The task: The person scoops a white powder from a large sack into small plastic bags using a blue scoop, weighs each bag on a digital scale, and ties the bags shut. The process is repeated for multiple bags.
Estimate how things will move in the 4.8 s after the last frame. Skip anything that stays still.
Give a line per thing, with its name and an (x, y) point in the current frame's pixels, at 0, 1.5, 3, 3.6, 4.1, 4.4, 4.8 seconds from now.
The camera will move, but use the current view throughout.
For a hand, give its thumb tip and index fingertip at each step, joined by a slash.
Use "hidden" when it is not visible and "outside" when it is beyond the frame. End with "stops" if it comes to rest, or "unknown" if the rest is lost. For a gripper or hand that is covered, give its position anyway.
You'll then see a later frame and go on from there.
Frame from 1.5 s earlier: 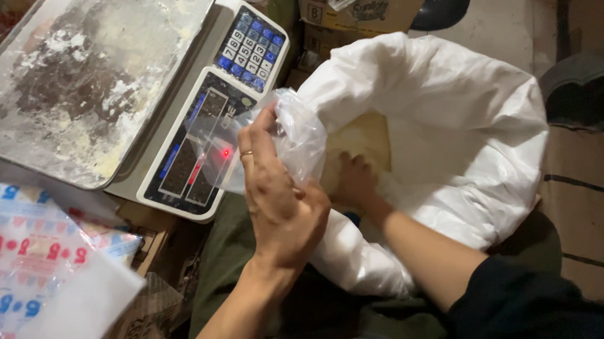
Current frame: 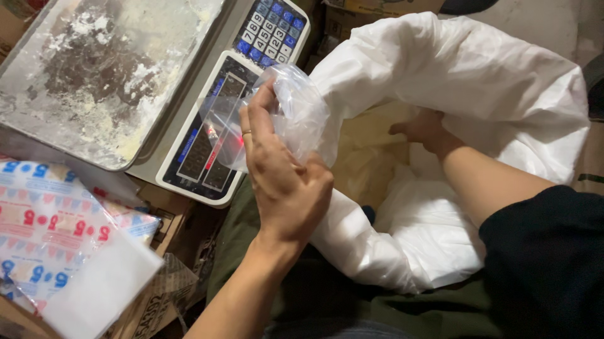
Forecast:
small clear plastic bag: (288, 115) (291, 132) (421, 204) (455, 207) (463, 202) (476, 201) (487, 199)
clear plastic scoop container: hidden (375, 155) (531, 140) (600, 138) outside outside outside
left hand: (305, 156)/(274, 81) (309, 170)/(275, 97) (451, 173)/(460, 158) (489, 158)/(479, 105) (509, 145)/(498, 88) (511, 143)/(508, 77) (518, 141)/(523, 67)
right hand: (389, 133)/(414, 99) (355, 196)/(347, 190) outside (589, 129)/outside outside outside outside

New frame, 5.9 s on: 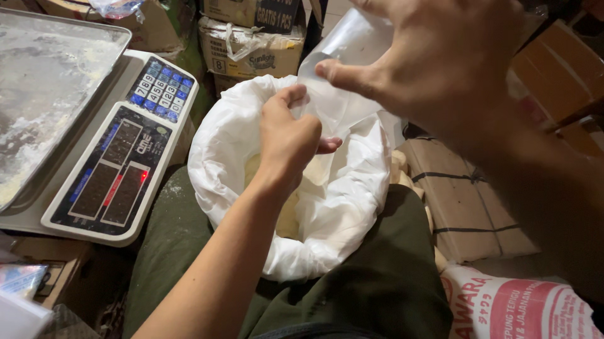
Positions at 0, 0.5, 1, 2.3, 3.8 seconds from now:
small clear plastic bag: (319, 168) (309, 183) (297, 204) (216, 94) (49, 87)
clear plastic scoop container: (351, 75) (326, 85) (292, 139) (314, 166) (289, 174)
left hand: (311, 126)/(303, 88) (303, 143)/(301, 112) (292, 156)/(288, 153) outside outside/(33, 45)
right hand: (331, 78)/outside (299, 121)/(326, 36) (283, 168)/(282, 106) (331, 140)/(336, 128) (293, 154)/(304, 136)

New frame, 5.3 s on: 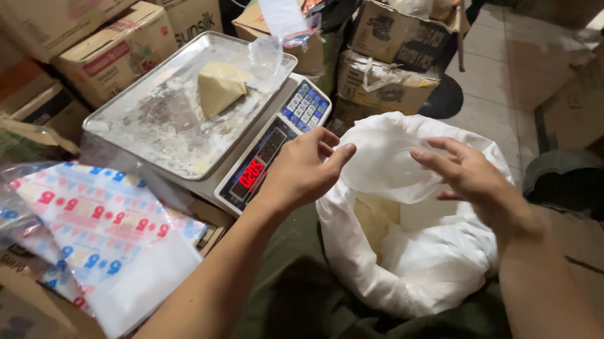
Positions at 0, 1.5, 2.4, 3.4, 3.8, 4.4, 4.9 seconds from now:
clear plastic scoop container: (389, 165) (169, 165) (35, 214) (113, 220) stops
left hand: (353, 147)/(333, 144) (56, 178)/(62, 163) outside (396, 217)/(400, 197) (383, 164)/(367, 127) (373, 185)/(348, 139) (368, 170)/(343, 127)
right hand: (420, 156)/(423, 148) (179, 150)/(178, 142) (82, 197)/(100, 189) (404, 207)/(399, 213) (352, 244)/(355, 250) (345, 258)/(349, 261) (348, 273)/(353, 273)

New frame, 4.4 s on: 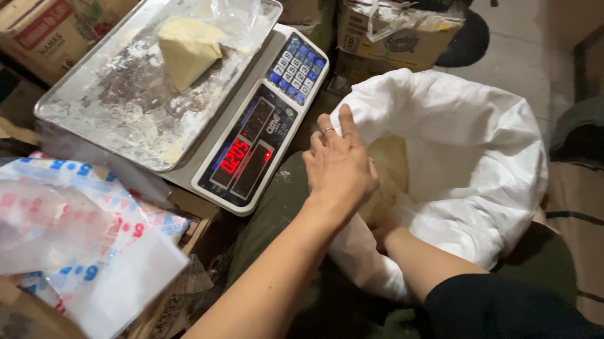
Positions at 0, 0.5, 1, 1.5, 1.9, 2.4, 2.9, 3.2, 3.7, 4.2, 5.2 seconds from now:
blue scoop: hidden hidden hidden (414, 178) (451, 159) (461, 107) (524, 62) (450, 128) (422, 150) (407, 202) (367, 150)
large white sack of powder: (434, 179) (434, 179) (435, 185) (442, 167) (462, 155) (491, 124) (594, 82) (490, 155) (457, 160) (447, 151) (408, 130)
left hand: (368, 163)/(337, 108) (363, 144)/(330, 91) (363, 131)/(346, 122) (360, 99)/(360, 92) (374, 54)/(377, 44) outside outside outside (374, 44)/(366, 25) (365, 42)/(350, 23) (349, 247)/(354, 237)
right hand: (340, 234)/(345, 235) (344, 248)/(349, 247) (348, 183)/(353, 184) (395, 181)/(397, 187) (411, 146)/(411, 153) (475, 99)/(468, 108) (520, 56)/(509, 67) (454, 136)/(450, 144) (428, 160)/(434, 162) (435, 187)/(435, 187) (383, 142)/(385, 133)

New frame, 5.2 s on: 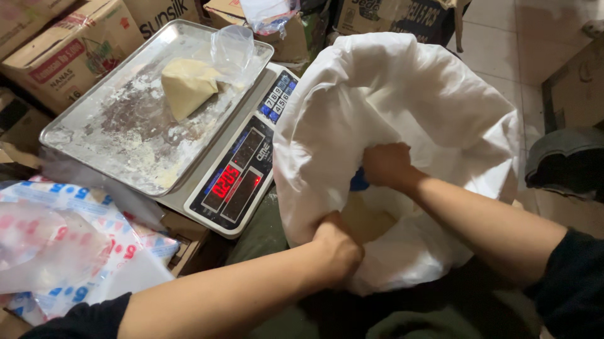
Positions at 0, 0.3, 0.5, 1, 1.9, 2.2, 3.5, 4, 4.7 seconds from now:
small clear plastic bag: (198, 80) (198, 80) (198, 80) (198, 80) (198, 80) (198, 80) (187, 80) (231, 60) (459, 131)
blue scoop: (359, 181) (384, 189) (367, 210) (364, 216) (400, 209) (412, 203) (433, 189) (438, 184) (459, 187)
large white sack of powder: (394, 162) (401, 169) (402, 167) (412, 171) (411, 178) (403, 180) stops
left hand: (341, 274)/(346, 264) (347, 283)/(348, 270) (353, 274)/(354, 266) (362, 269)/(363, 268) (360, 247)/(363, 243) (391, 205)/(388, 193) (221, 58)/(208, 69) outside outside
right hand: (372, 173)/(374, 165) (407, 178)/(415, 178) (394, 194)/(392, 191) (375, 218)/(378, 215) (423, 197)/(422, 200) (448, 189)/(442, 194) (481, 192)/(477, 197) (490, 188)/(483, 193) (509, 188)/(498, 192)

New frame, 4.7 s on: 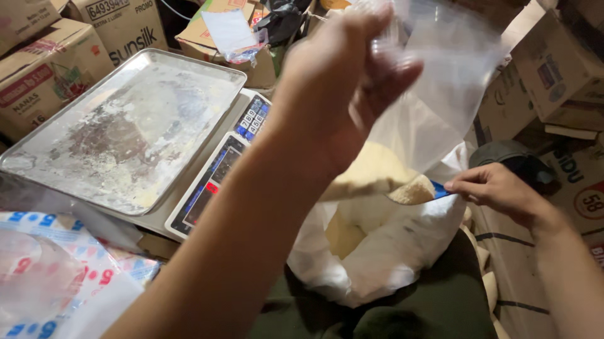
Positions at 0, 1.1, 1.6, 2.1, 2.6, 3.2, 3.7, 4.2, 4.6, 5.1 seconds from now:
small clear plastic bag: (406, 132) (363, 200) (362, 200) (346, 196) (343, 194) (341, 193) (327, 194) (327, 199) (334, 191) (345, 198)
blue scoop: (415, 190) (401, 170) (402, 146) (356, 231) (347, 239) (338, 248) (348, 238) (367, 233) (371, 224) (391, 197)
left hand: (376, 17)/(378, 38) (371, 172)/(378, 167) (367, 167)/(363, 144) (336, 167)/(347, 148) (329, 169)/(341, 149) (322, 174)/(337, 154) (295, 182)/(319, 161) (291, 184)/(316, 162) (309, 164)/(317, 141) (331, 162)/(339, 144)
right hand: (453, 187)/(446, 192) (429, 153)/(437, 155) (438, 122)/(464, 114) (354, 218)/(352, 203) (339, 210)/(341, 199) (339, 239)/(335, 233) (362, 222)/(356, 220) (385, 210)/(384, 209) (394, 203)/(393, 204) (420, 180)/(417, 183)

